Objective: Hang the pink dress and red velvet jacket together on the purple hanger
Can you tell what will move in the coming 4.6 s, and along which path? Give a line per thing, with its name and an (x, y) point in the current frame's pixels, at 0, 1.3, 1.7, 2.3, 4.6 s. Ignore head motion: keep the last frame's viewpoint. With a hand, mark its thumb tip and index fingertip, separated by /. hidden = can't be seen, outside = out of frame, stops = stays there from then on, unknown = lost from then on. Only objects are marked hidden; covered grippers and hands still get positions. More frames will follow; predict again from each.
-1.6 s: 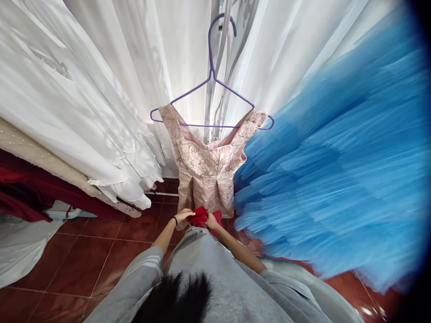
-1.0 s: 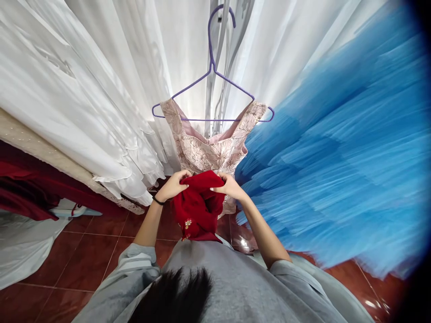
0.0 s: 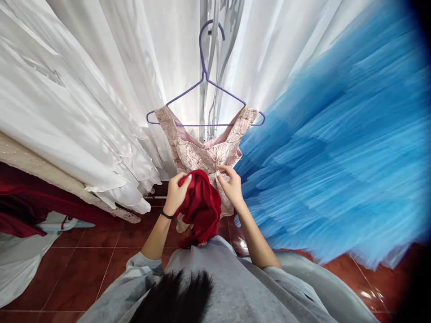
red velvet jacket: (201, 205) (190, 198) (196, 215) (197, 213) hidden
left hand: (192, 176)/(190, 181) (130, 180)/(128, 181) (150, 201)/(153, 206) (164, 199)/(162, 207) unknown
right hand: (215, 174)/(213, 169) (245, 181)/(238, 177) (245, 199)/(231, 198) (234, 203)/(231, 206) unknown

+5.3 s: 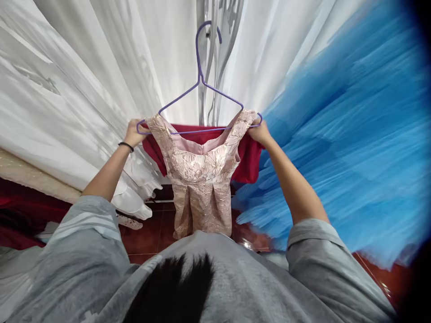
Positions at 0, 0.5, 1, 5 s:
red velvet jacket: (201, 136) (203, 115) (197, 113) (209, 145)
left hand: (156, 127)/(149, 132) (137, 105)/(135, 102) (155, 129)/(152, 118) (195, 132)/(209, 121)
right hand: (243, 132)/(241, 132) (265, 96)/(263, 100) (244, 117)/(242, 115) (219, 135)/(208, 129)

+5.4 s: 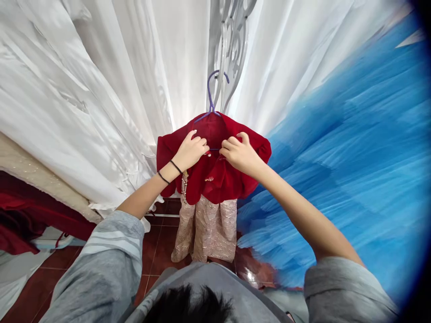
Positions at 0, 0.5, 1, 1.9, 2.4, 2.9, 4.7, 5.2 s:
red velvet jacket: (213, 161) (213, 167) (215, 162) (216, 164) (208, 161) (210, 157) (164, 222) hidden
left hand: (203, 147)/(206, 151) (204, 145)/(209, 140) (215, 169)/(210, 166) (176, 139)/(171, 123) (176, 121)/(175, 129) (185, 154)/(158, 138) (179, 217)/(181, 223) unknown
right hand: (225, 151)/(220, 154) (216, 150)/(209, 142) (242, 200)/(239, 206) (266, 168)/(267, 159) (243, 117)/(241, 122) (229, 157)/(256, 139) (237, 201)/(236, 204) unknown

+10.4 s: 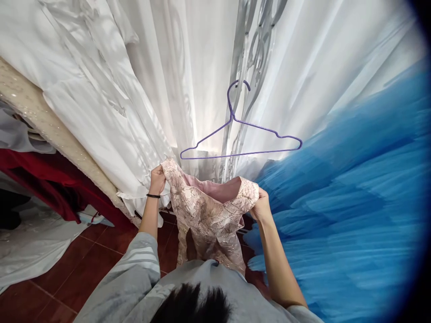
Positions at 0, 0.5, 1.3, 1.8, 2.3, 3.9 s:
pink brocade dress: (208, 218) (237, 209) (326, 229) (278, 219) (238, 207) (216, 207)
left hand: (173, 172)/(169, 164) (179, 149)/(175, 143) (192, 163)/(190, 157) (189, 166)/(180, 166) (178, 154)/(171, 158) (191, 191)/(196, 180)
right hand: (238, 195)/(245, 185) (254, 186)/(253, 181) (296, 183)/(299, 180) (297, 152)/(294, 156) (285, 141)/(293, 150) (244, 208)/(250, 188)

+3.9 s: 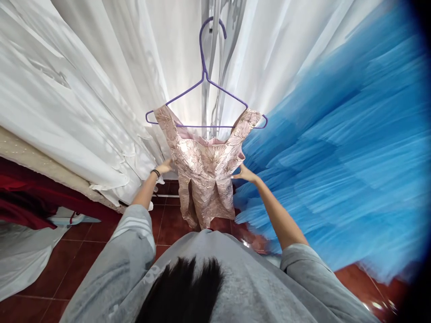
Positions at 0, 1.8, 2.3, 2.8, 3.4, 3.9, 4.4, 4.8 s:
red velvet jacket: hidden hidden hidden (209, 227) (201, 200) (231, 191) (213, 183) (204, 184)

